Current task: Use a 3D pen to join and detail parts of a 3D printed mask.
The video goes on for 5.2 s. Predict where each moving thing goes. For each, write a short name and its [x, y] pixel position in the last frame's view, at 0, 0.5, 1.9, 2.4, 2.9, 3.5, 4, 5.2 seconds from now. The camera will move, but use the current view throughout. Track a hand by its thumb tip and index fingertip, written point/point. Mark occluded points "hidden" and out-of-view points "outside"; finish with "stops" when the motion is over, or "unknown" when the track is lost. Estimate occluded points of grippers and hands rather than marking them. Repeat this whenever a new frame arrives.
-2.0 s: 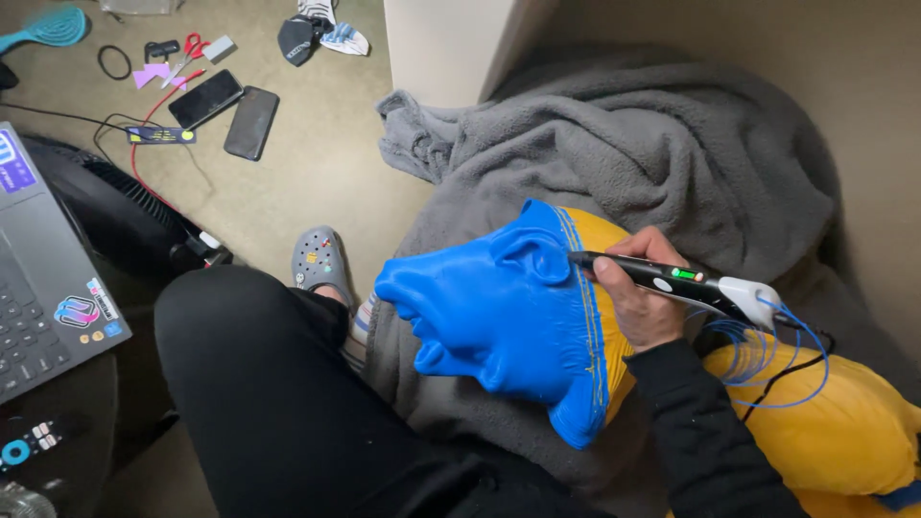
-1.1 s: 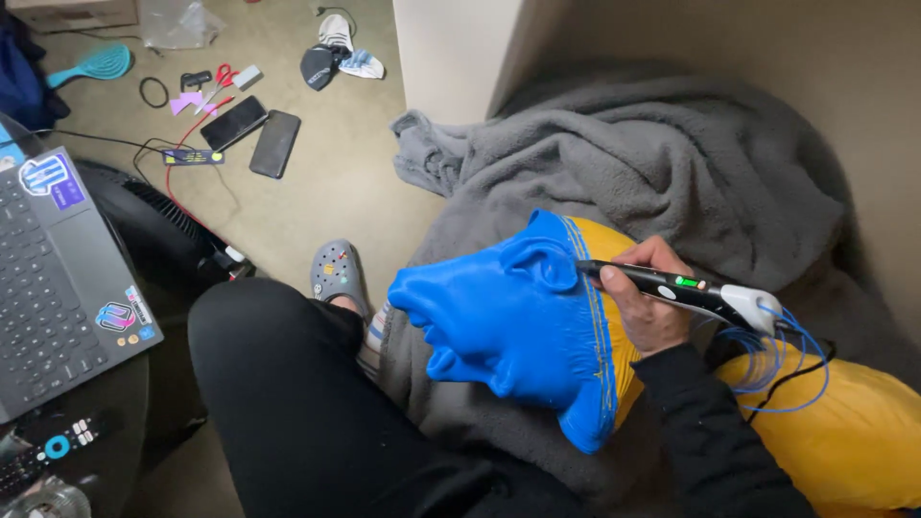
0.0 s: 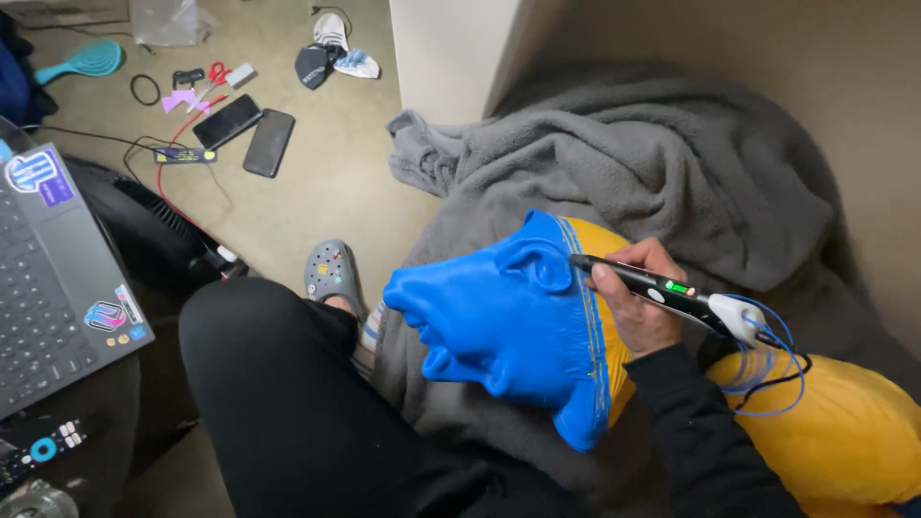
black and white 3D pen: [668, 294] [687, 291] [710, 313] [714, 309] [700, 292] [694, 240] [693, 251] [699, 266]
left hand: [421, 362]/[422, 324] [430, 366]/[426, 327] [572, 318]/[628, 235] [578, 313]/[628, 231] [575, 306]/[618, 215] [569, 307]/[610, 211] [566, 304]/[612, 227] [566, 303]/[590, 265]
right hand: [597, 264]/[613, 262] [608, 272]/[624, 272] [632, 292]/[647, 291] [636, 286]/[649, 287] [628, 269]/[640, 267] [625, 247]/[632, 255] [621, 261]/[629, 269] [627, 264]/[632, 272]

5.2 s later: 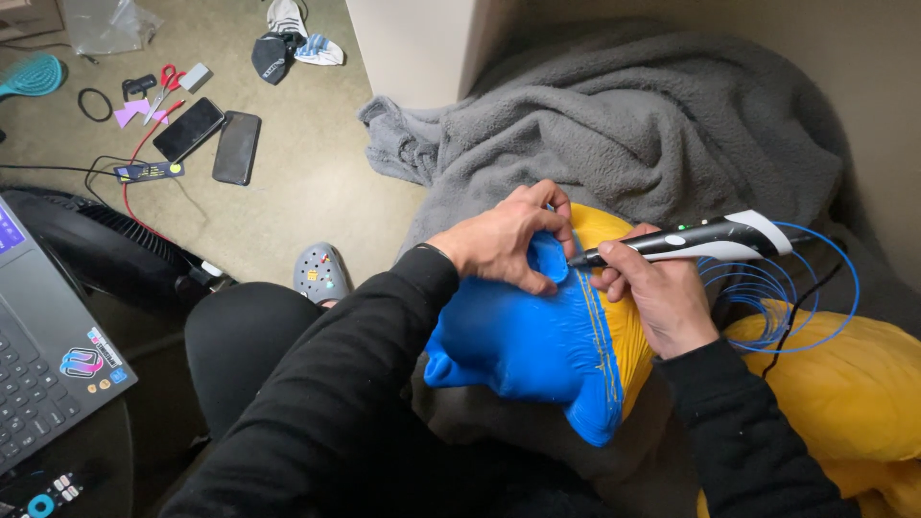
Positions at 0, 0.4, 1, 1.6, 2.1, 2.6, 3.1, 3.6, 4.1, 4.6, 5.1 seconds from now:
black and white 3D pen: [679, 243] [677, 248] [680, 263] [668, 259] [665, 258] [673, 262] [672, 262] [660, 258] [665, 259] [675, 264] [663, 259]
left hand: [547, 295]/[568, 254] [547, 294]/[572, 244] [550, 293]/[567, 229] [546, 292]/[553, 236] [546, 289]/[553, 232] [546, 287]/[560, 243] [546, 287]/[560, 236] [545, 283]/[554, 227] [545, 283]/[556, 233] [544, 283]/[561, 241] [546, 281]/[557, 226]
right hand: [607, 248]/[613, 256] [606, 251]/[612, 255] [607, 258]/[617, 259] [595, 247]/[605, 246] [591, 243]/[604, 240] [599, 253]/[614, 252] [597, 252]/[610, 250] [588, 243]/[603, 238] [594, 246]/[607, 243] [600, 254]/[614, 252] [590, 244]/[605, 240]

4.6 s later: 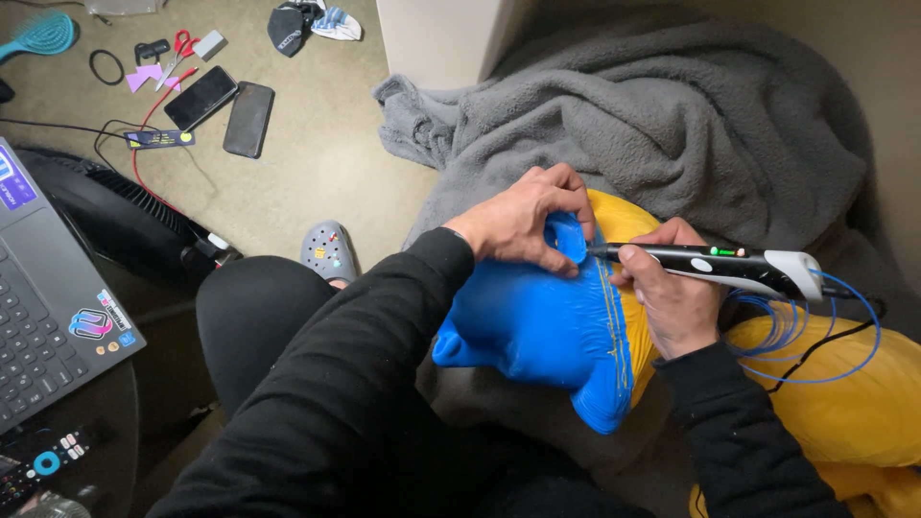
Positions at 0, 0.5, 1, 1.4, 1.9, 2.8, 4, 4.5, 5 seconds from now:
black and white 3D pen: [705, 263] [693, 258] [693, 257] [703, 262] [692, 256] [690, 242] [701, 238] [708, 243] [709, 245]
left hand: [567, 276]/[588, 234] [569, 273]/[584, 219] [569, 274]/[580, 221] [567, 273]/[585, 231] [570, 271]/[596, 181] [572, 270]/[576, 207] [577, 271]/[579, 212] [578, 269]/[598, 188] [577, 268]/[599, 182]
right hand: [627, 249]/[641, 248] [618, 239]/[633, 236] [619, 237]/[633, 234] [625, 246]/[640, 245] [620, 235]/[633, 233] [614, 224]/[628, 220] [623, 222]/[637, 220] [633, 226]/[645, 226] [633, 230]/[646, 229]

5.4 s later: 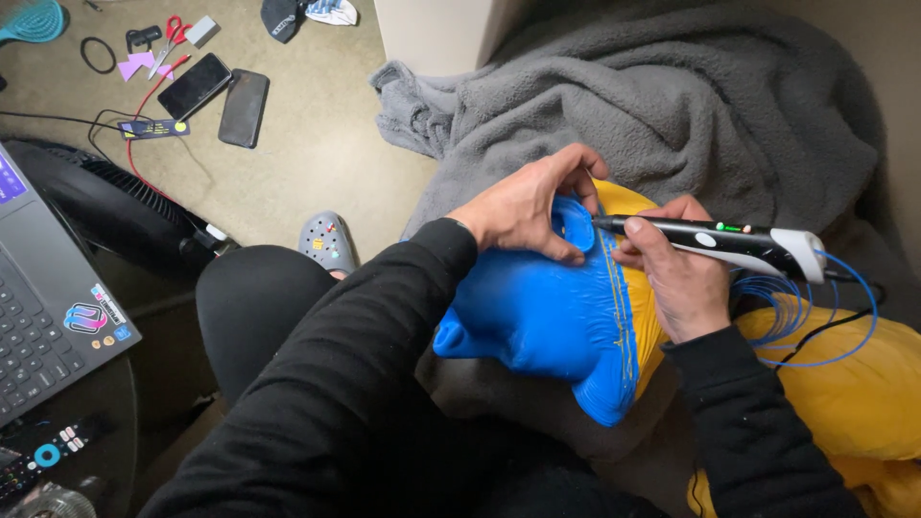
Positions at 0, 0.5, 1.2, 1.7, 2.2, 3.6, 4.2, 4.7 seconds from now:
left hand: [577, 262]/[602, 175] [578, 262]/[606, 184] [574, 264]/[589, 218] [575, 264]/[599, 200] [574, 262]/[597, 197] [576, 264]/[600, 189] [583, 237]/[593, 192] [576, 208]/[595, 184]

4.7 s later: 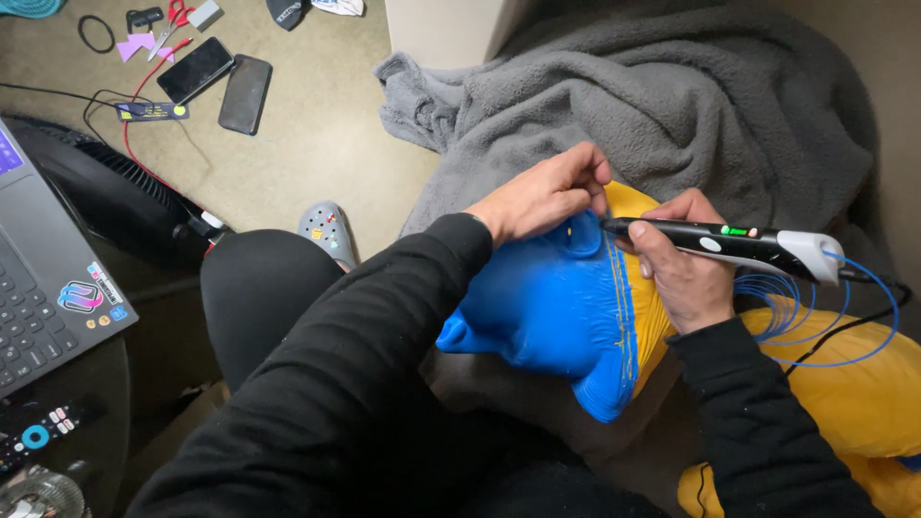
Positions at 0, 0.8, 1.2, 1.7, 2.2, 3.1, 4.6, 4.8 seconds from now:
left hand: [584, 205]/[604, 181] [580, 185]/[597, 173] [576, 183]/[597, 168] [579, 178]/[598, 166] [579, 176]/[598, 160] [591, 183]/[604, 159] [597, 159]/[605, 159] [595, 151]/[605, 150]

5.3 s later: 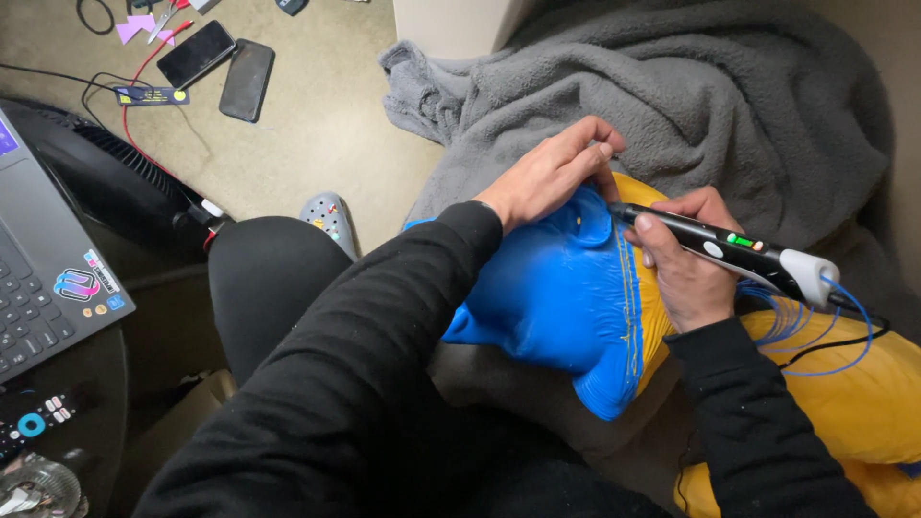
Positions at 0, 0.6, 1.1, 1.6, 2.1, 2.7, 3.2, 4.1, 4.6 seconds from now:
left hand: [606, 148]/[617, 148] [608, 144]/[622, 145] [604, 144]/[618, 140] [605, 185]/[619, 146] [601, 186]/[618, 149] [608, 207]/[627, 169] [606, 178]/[610, 193] [605, 208]/[603, 199] [607, 212]/[603, 204]
right hand: [640, 218]/[659, 214] [652, 227]/[670, 229] [642, 215]/[663, 212] [645, 217]/[665, 216] [637, 219]/[661, 215] [652, 230]/[670, 233] [644, 221]/[665, 219] [647, 220]/[669, 219] [656, 230]/[676, 228]

